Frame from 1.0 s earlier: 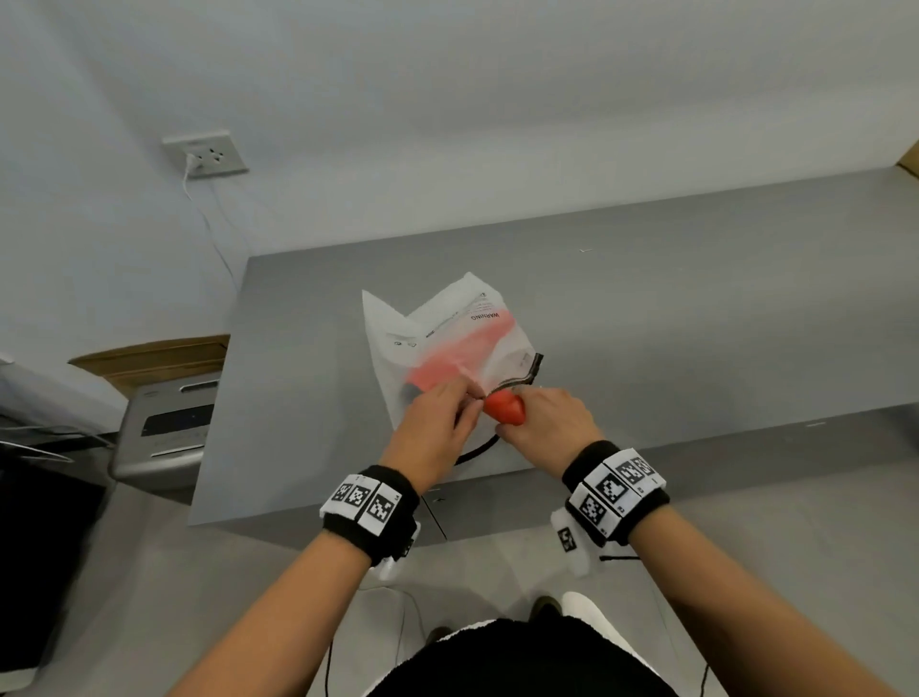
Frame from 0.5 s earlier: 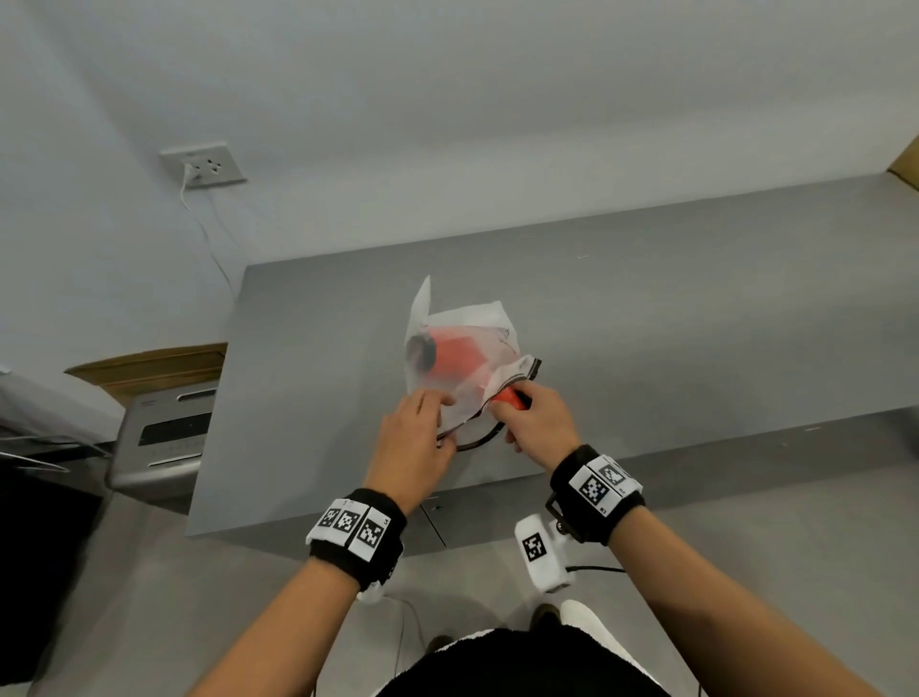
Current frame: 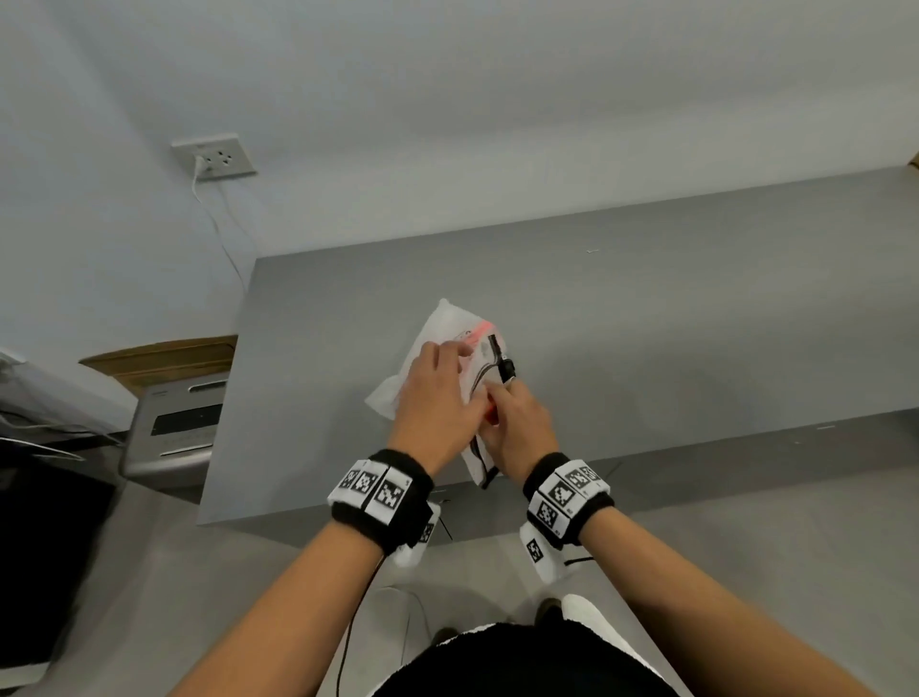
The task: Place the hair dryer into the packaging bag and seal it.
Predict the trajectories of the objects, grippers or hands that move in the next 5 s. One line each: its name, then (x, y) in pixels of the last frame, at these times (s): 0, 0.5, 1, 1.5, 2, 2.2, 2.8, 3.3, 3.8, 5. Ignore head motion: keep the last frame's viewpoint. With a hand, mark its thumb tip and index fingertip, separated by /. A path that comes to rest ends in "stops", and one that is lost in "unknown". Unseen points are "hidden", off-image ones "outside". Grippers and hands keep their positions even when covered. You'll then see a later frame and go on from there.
red hair dryer with black cord: (480, 339) (443, 375) (436, 411) (447, 423) (431, 393) (435, 388) (451, 384) (420, 402) (436, 394) (448, 420)
translucent zip packaging bag: (448, 366) (449, 386) (435, 396) (451, 389) (424, 354) (430, 349) (445, 347) (432, 373) (435, 361) (469, 397)
left hand: (485, 387)/(472, 352) (445, 354)/(454, 341) (463, 309)/(467, 308) (438, 280)/(443, 278) (353, 261)/(355, 257) (339, 262)/(342, 260) (348, 291)/(361, 284) (359, 303)/(369, 305) (344, 294)/(353, 299) (414, 362)/(430, 349)
right hand: (476, 417)/(482, 405) (485, 437)/(475, 410) (492, 431)/(466, 415) (473, 411)/(456, 398) (504, 342)/(514, 350) (521, 295)/(535, 309) (527, 286)/(516, 259) (380, 298)/(385, 298) (494, 316)/(498, 321) (506, 373)/(516, 380)

